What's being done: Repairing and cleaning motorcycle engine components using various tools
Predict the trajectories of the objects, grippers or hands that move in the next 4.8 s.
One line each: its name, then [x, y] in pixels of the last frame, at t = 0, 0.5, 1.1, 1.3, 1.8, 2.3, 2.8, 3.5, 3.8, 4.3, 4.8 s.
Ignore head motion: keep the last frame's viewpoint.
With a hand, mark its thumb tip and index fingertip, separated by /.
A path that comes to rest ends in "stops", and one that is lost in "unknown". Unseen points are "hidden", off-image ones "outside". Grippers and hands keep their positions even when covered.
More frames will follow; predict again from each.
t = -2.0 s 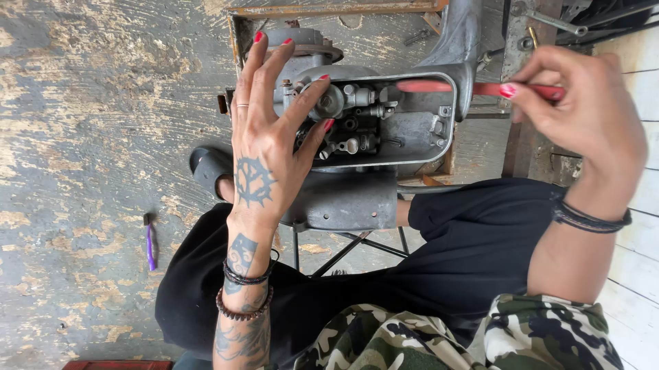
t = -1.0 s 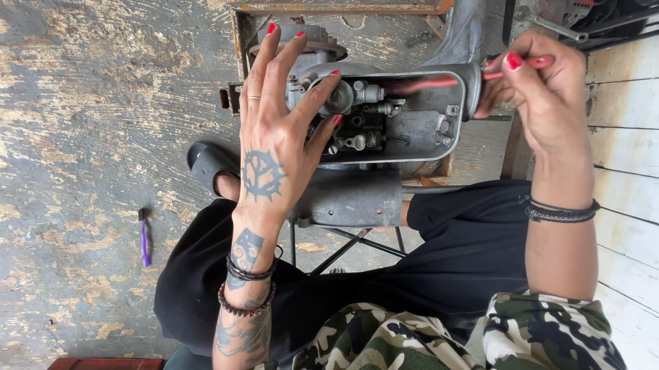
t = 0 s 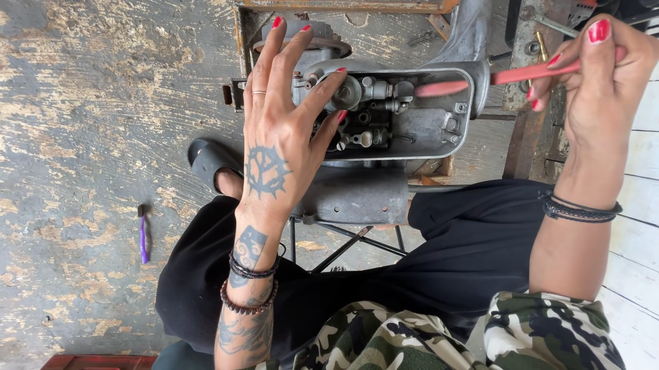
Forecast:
red-handled brush: [518, 75] [560, 72] [484, 110] [529, 88] [514, 73] [609, 26] outside [625, 67] [532, 176] [499, 138] [491, 150]
left hand: [335, 103]/[342, 74] [335, 103]/[342, 74] [339, 100]/[342, 74] [340, 102]/[342, 72] [342, 104]/[347, 74] [349, 115]/[358, 82] [390, 244]/[393, 218] [431, 157]/[465, 61] [441, 179]/[461, 70] [438, 175]/[465, 73] [443, 176]/[469, 76]
right hand: [597, 22]/[561, 64] outside/[625, 54] [507, 112]/[500, 92] [549, 85]/[554, 70] [561, 41]/[548, 51] outside outside [612, 103]/outside [527, 197]/[548, 167] [493, 172]/[493, 147] [488, 174]/[491, 151]

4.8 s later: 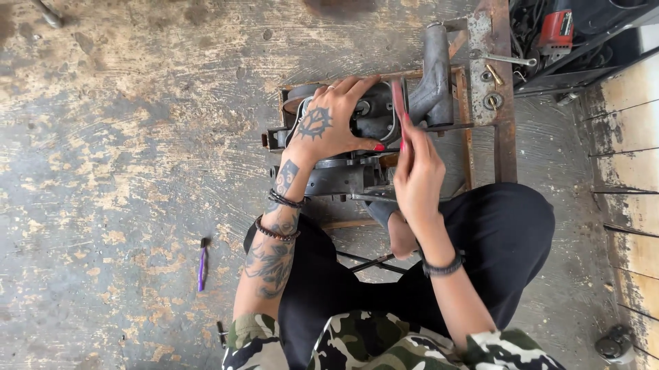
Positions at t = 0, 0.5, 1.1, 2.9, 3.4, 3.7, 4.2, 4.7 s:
red-handled brush: [403, 121] [405, 140] [399, 184] [350, 96] [324, 101] [319, 109] [337, 123] [301, 129]
silver wrench: [509, 59] [509, 59] [509, 59] hidden [506, 61] [496, 75] [466, 114] [427, 147]
left hand: [383, 151]/[379, 78] [385, 147]/[380, 74] [385, 147]/[380, 75] [355, 102]/[351, 107] [330, 98]/[302, 75] [303, 87]/[284, 67] [334, 107]/[319, 88] [362, 122]/[358, 92]
right hand: [408, 141]/[401, 121] [410, 162]/[406, 144] [408, 202]/[401, 186] [526, 72]/[528, 75] [511, 62]/[519, 54] [525, 52]/[529, 44] [487, 123]/[490, 113] [438, 160]/[433, 161]

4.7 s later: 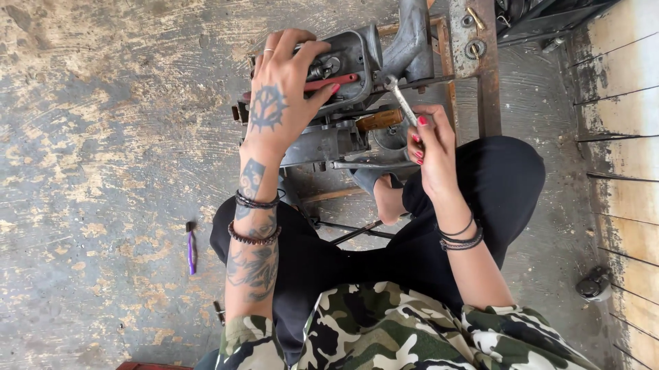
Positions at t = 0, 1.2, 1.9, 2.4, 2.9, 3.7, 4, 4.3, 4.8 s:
silver wrench: [406, 107] [382, 120] [374, 122] [375, 122] [369, 120] [376, 109] stops
left hand: [333, 84]/[324, 49] [357, 101]/[339, 52] [348, 101]/[334, 64] [355, 96]/[343, 41] [361, 98]/[344, 30] [388, 91]/[346, 26] [389, 83]/[347, 26] [384, 82]/[348, 25] [384, 82]/[347, 23]
right hand: [418, 120]/[413, 122] [400, 132]/[398, 130] [400, 134]/[397, 131] [400, 133]/[398, 130] [389, 135]/[387, 128] [387, 119]/[386, 125] [388, 116]/[388, 123] [387, 115]/[387, 122] [386, 113]/[384, 128]

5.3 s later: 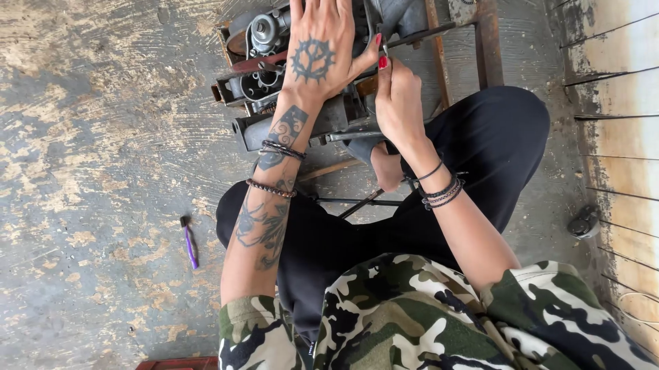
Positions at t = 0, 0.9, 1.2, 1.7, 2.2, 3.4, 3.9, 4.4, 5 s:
silver wrench: [386, 56] [385, 58] [389, 75] [390, 82] [389, 67] [382, 43] [384, 40] [378, 48] [383, 76]
right hand: [384, 60]/[381, 84] [388, 61]/[384, 75] [395, 82]/[390, 78] [394, 90]/[392, 92] [397, 76]/[398, 73] [397, 36]/[415, 80] [398, 40]/[414, 48] [377, 52]/[379, 41] [395, 100]/[400, 89]

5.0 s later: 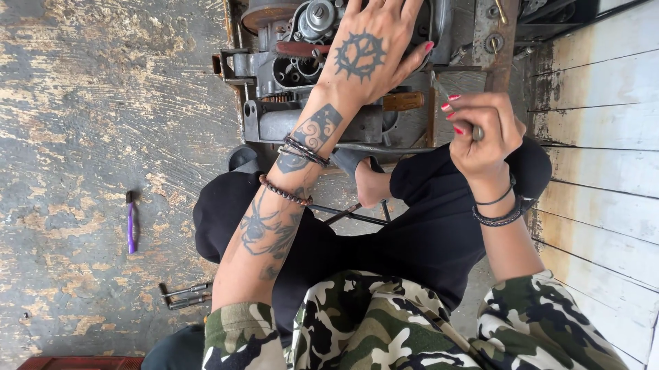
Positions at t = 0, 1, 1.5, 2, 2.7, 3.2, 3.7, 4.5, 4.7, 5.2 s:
silver wrench: [449, 100] [443, 46] [442, 97] [439, 103] [429, 85] hidden hidden [430, 94] [435, 81] [447, 65]
left hand: [434, 39]/outside [428, 48]/outside [412, 77]/[410, 0] [413, 72]/outside [412, 78]/outside [414, 85]/outside [410, 81]/outside [413, 79]/outside stops
right hand: [462, 127]/[456, 116] outside/[456, 25] [447, 125]/[440, 104] [443, 133]/[434, 122] [437, 98]/[437, 91] unknown

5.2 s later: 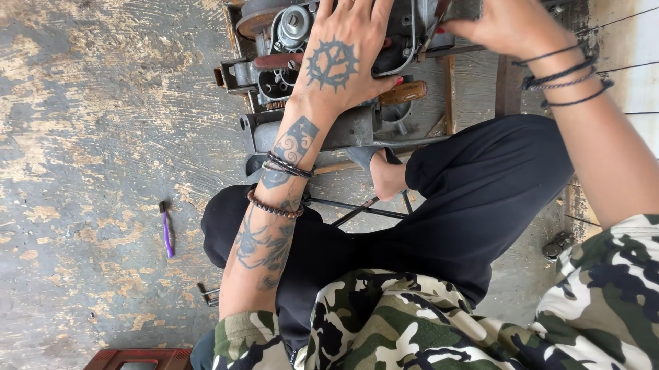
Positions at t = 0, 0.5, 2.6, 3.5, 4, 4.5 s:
silver wrench: [438, 54] [447, 30] [447, 29] [431, 82] [438, 21] [449, 34]

